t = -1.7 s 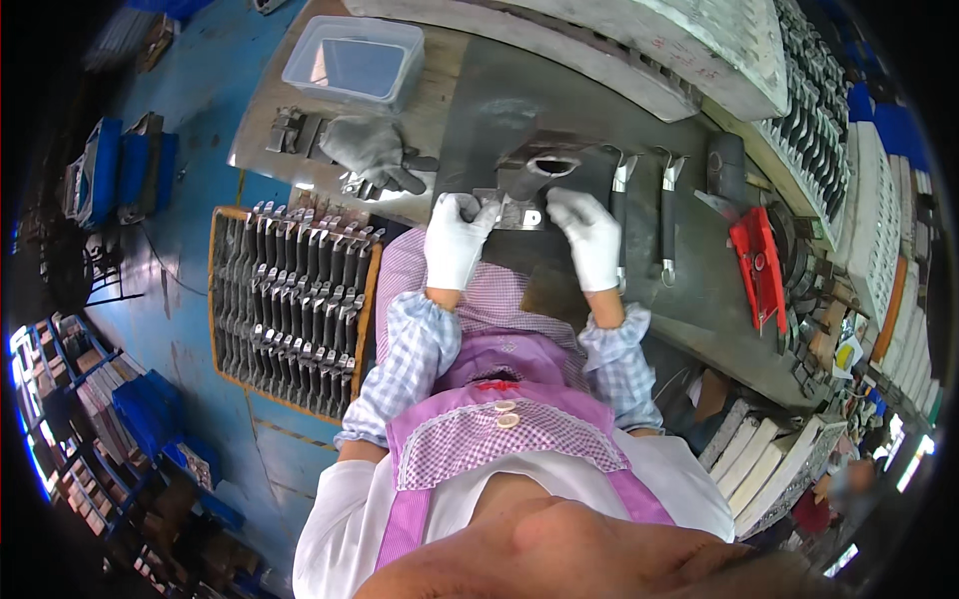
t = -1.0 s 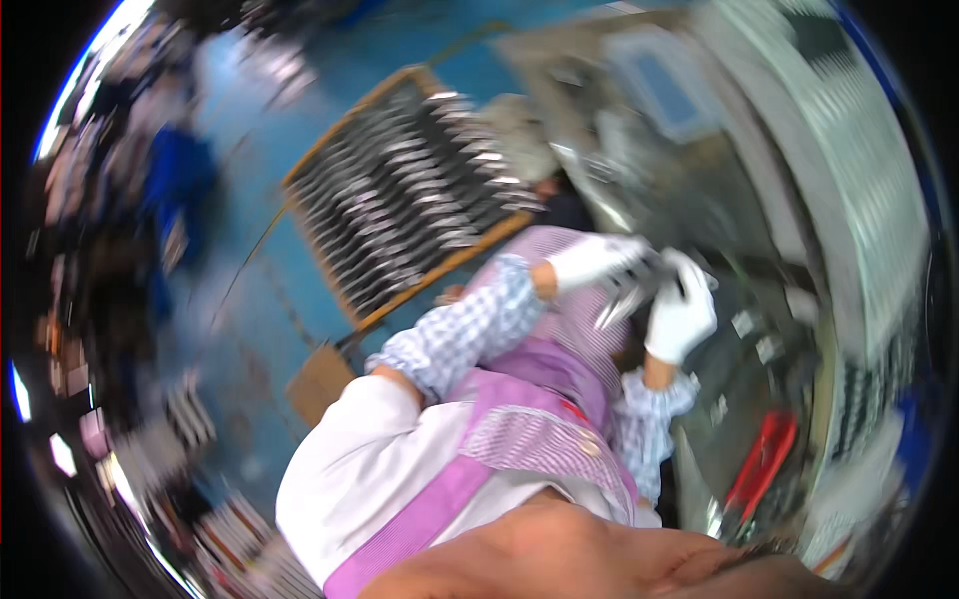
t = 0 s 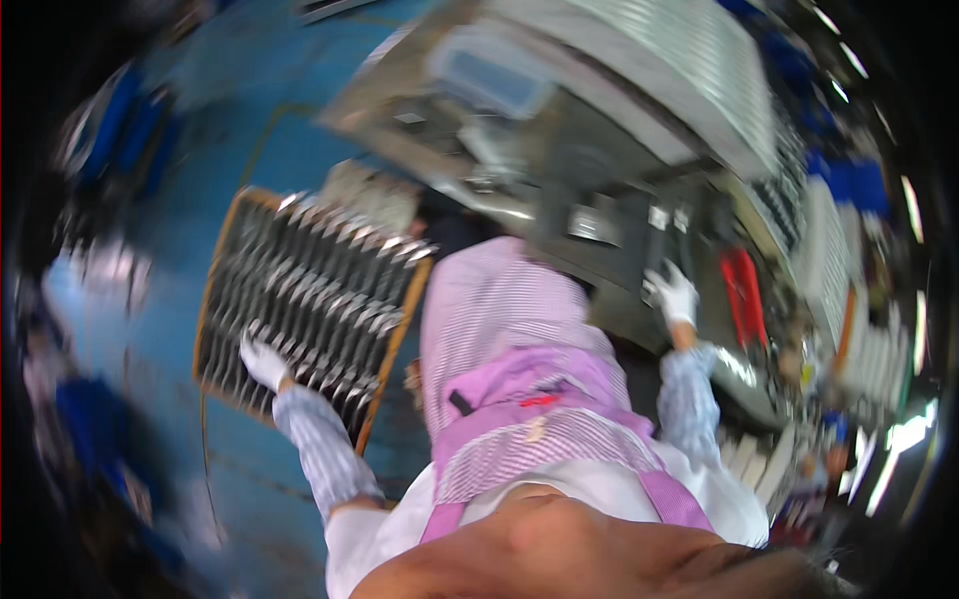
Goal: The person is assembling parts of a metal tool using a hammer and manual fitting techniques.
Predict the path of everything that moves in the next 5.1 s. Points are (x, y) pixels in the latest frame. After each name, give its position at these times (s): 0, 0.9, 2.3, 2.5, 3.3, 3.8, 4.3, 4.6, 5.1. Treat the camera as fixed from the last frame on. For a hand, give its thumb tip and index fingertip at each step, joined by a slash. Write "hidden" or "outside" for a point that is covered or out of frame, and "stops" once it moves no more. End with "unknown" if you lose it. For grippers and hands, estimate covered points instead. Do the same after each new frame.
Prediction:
black-grip metal pan handle: (655, 249) (708, 371) (638, 211) (621, 209) (631, 219) (238, 245) hidden hidden hidden
black-grip metal pan handle: (680, 247) (680, 247) (680, 247) (680, 247) (680, 247) (680, 247) (680, 247) (709, 261) (669, 335)
left hand: (257, 331)/(253, 320) (637, 304)/(633, 293) (566, 216)/(560, 209) (584, 229)/(567, 228) (586, 233)/(575, 227) (260, 242)/(251, 234) (280, 272)/(275, 257) (420, 235)/(421, 222) (645, 305)/(666, 296)
right hand: (652, 279)/(668, 266) (666, 360)/(663, 354) (609, 223)/(622, 207) (618, 232)/(620, 216) (613, 232)/(611, 208) (561, 266)/(545, 254) (687, 283)/(705, 279) (693, 281)/(696, 277) (640, 366)/(631, 365)

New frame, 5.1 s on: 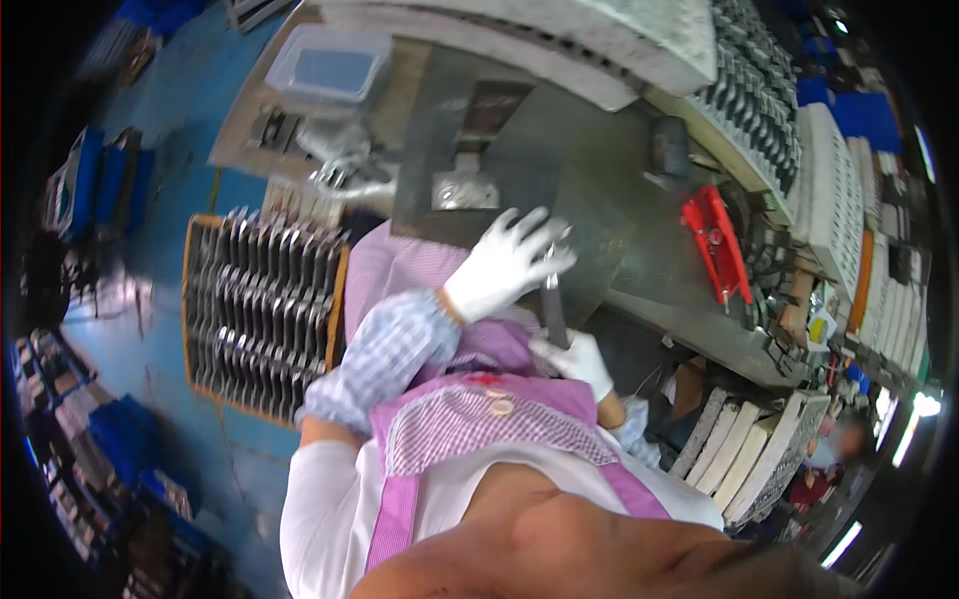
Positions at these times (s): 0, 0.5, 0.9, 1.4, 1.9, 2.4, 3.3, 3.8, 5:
black-grip metal pan handle: (553, 304) (482, 156) (485, 154) (475, 168) (489, 153) (217, 251) hidden hidden hidden
left hand: (529, 269)/(552, 254) (415, 209)/(417, 202) (418, 184)/(421, 179) (454, 194)/(431, 208) (455, 191)/(441, 195) (240, 234)/(233, 223) (226, 62)/(215, 49) outside unknown
right hand: (545, 338)/(541, 336) (456, 186)/(476, 173) (454, 179)/(477, 169) (495, 203)/(496, 191) (486, 186)/(488, 167) (531, 183)/(530, 166) (547, 200)/(541, 180) (535, 202)/(533, 186) (739, 162)/(726, 126)

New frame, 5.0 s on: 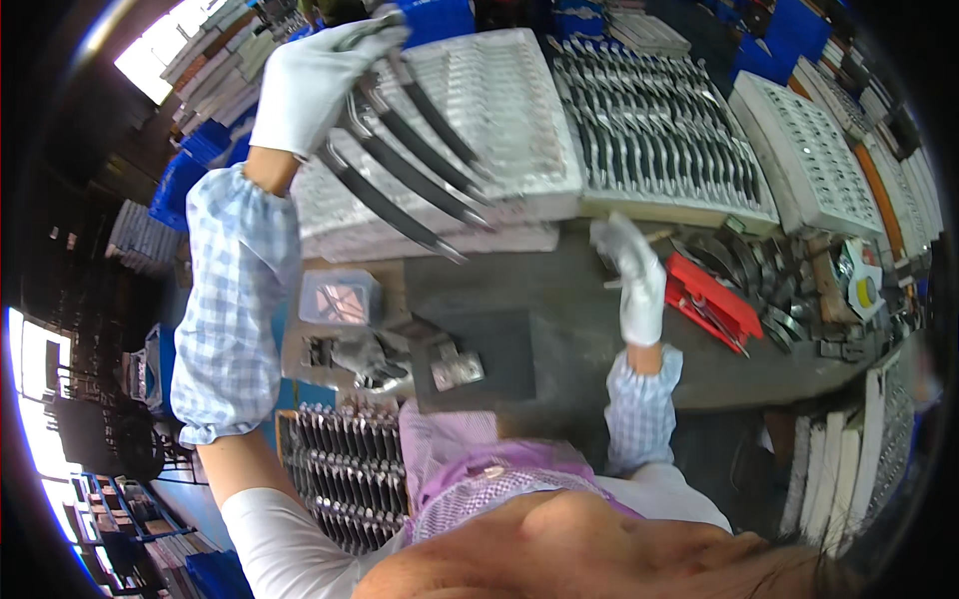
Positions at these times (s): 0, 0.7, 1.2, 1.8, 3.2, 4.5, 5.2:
black-grip metal pan handle: (432, 112) (585, 303) (628, 395) (518, 411) (460, 420) (469, 342) (458, 350)
black-grip metal pan handle: (382, 205) (539, 354) (520, 352) stops
black-grip metal pan handle: (412, 177) (558, 336) (539, 345) stops
black-grip metal pan handle: (424, 150) (593, 297) (609, 298) stops
left hand: (396, 39)/(392, 27) (556, 265)/(528, 256) (528, 387)/(525, 369) (494, 409)/(490, 393) (443, 425)/(472, 432) (423, 390)/(436, 387) (454, 369)/(443, 379)
right hand: (617, 257)/(606, 224) (581, 313)/(581, 306) (620, 412)/(622, 396) (486, 419)/(488, 399) (467, 397)/(450, 392) (456, 365)/(469, 352) (462, 365)/(458, 347)

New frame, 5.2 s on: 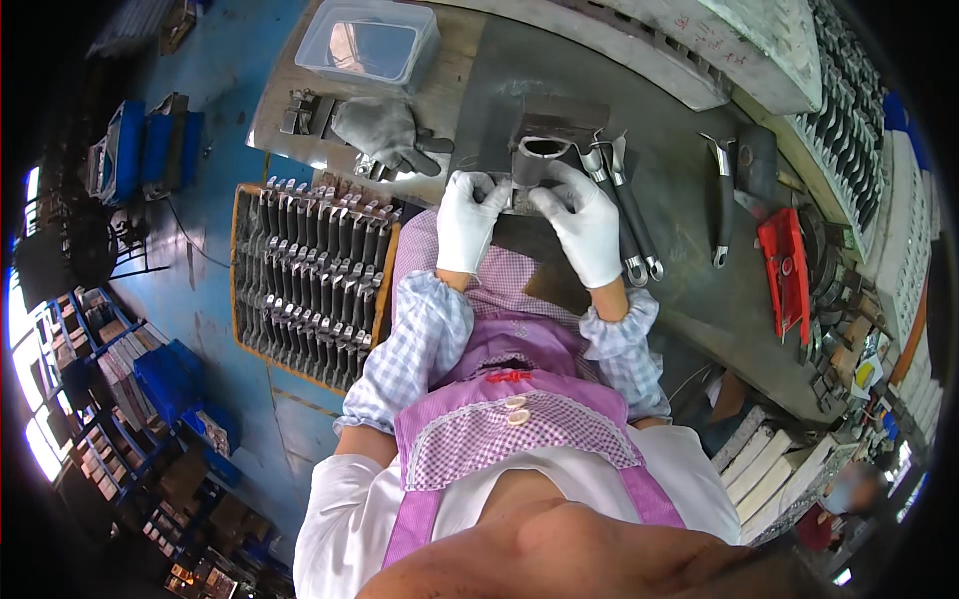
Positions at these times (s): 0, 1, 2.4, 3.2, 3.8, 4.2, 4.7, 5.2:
black-grip metal pan handle: (532, 165) (520, 173) (525, 149) (596, 327) (646, 312) (547, 275) (359, 280) (330, 175)
left hand: (508, 186)/(488, 193) (502, 194)/(478, 202) (504, 188)/(480, 195) (587, 340)/(575, 358) (603, 325)/(601, 293) (562, 270)/(566, 266) (347, 249)/(365, 256) (340, 184)/(338, 168)
right hand: (538, 191)/(542, 163) (553, 207)/(557, 195) (552, 200)/(555, 186) (604, 310)/(598, 287) (619, 321)/(623, 311) (540, 316)/(558, 273) (747, 192)/(747, 177) (779, 171)/(779, 161)

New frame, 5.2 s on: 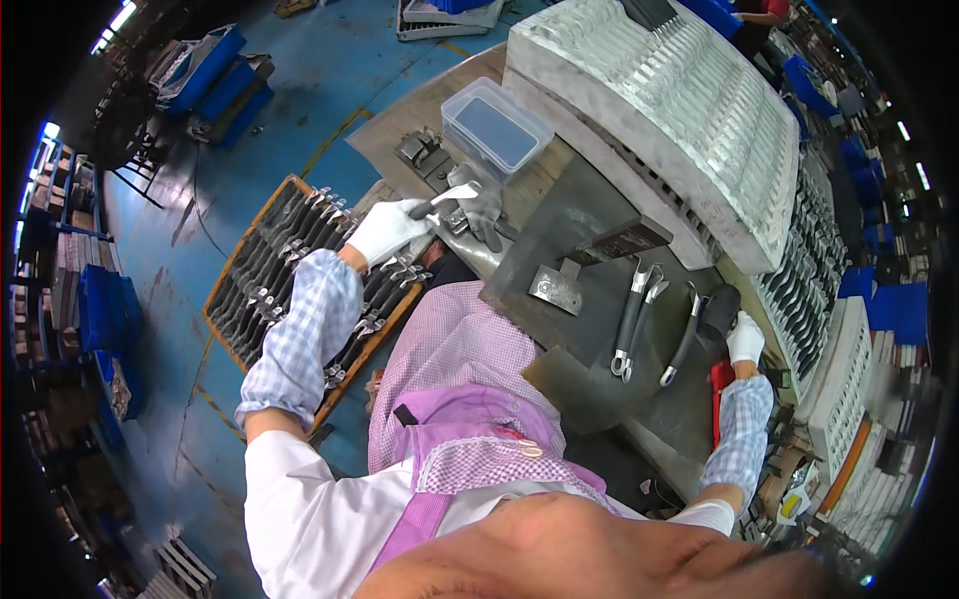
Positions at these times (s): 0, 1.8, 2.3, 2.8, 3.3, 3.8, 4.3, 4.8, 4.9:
black-grip metal pan handle: (420, 211) (435, 212) (438, 230) (545, 369) (585, 271) (566, 276) (578, 273) (610, 287) (583, 294)
black rubber mallet with wooden handle: (719, 311) (502, 252) (724, 340) (723, 327) stops
left hand: (427, 222)/(425, 210) (431, 231)/(425, 230) (458, 251)/(453, 221) (550, 337)/(551, 340) (528, 278)/(525, 271) (539, 291)/(519, 290) (535, 283)/(524, 280) (580, 285)/(588, 246) (588, 306)/(600, 272)
right hand: (737, 327)/(739, 319) (473, 286)/(493, 287) (701, 357)/(712, 360) (567, 349)/(567, 327) (566, 282)/(576, 272) (570, 309)/(577, 300) (560, 280)/(568, 273) (572, 290)/(580, 289) (560, 296)/(570, 290)

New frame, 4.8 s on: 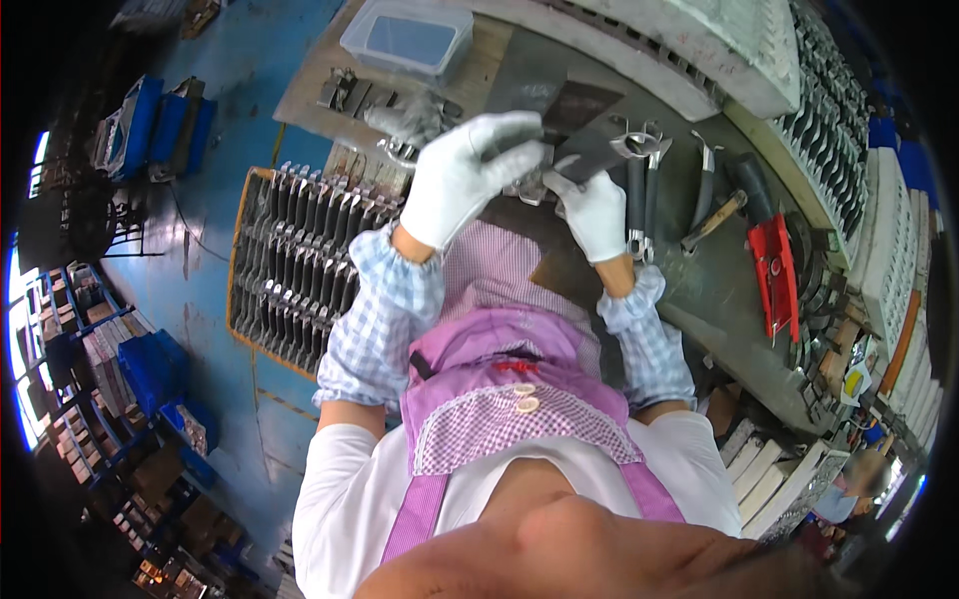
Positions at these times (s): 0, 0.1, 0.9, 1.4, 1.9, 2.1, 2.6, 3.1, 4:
black-grip metal pan handle: (593, 160) (558, 177) (546, 189) (564, 150) (541, 164) (535, 162) (529, 154) (415, 230) hidden
left hand: (541, 170)/(536, 121) (562, 192)/(564, 148) (540, 190)/(534, 158) (521, 177)/(501, 177) (519, 183)/(497, 191) (517, 183)/(495, 191) (516, 179)/(494, 187) (418, 243)/(418, 219) (262, 206)/(262, 201)
right hand: (548, 175)/(559, 171) (536, 186)/(547, 176) (543, 196)/(547, 172) (552, 178)/(557, 159) (563, 196)/(565, 185) (560, 198)/(563, 186) (553, 191)/(559, 178) (437, 229)/(411, 223) (654, 181)/(660, 167)

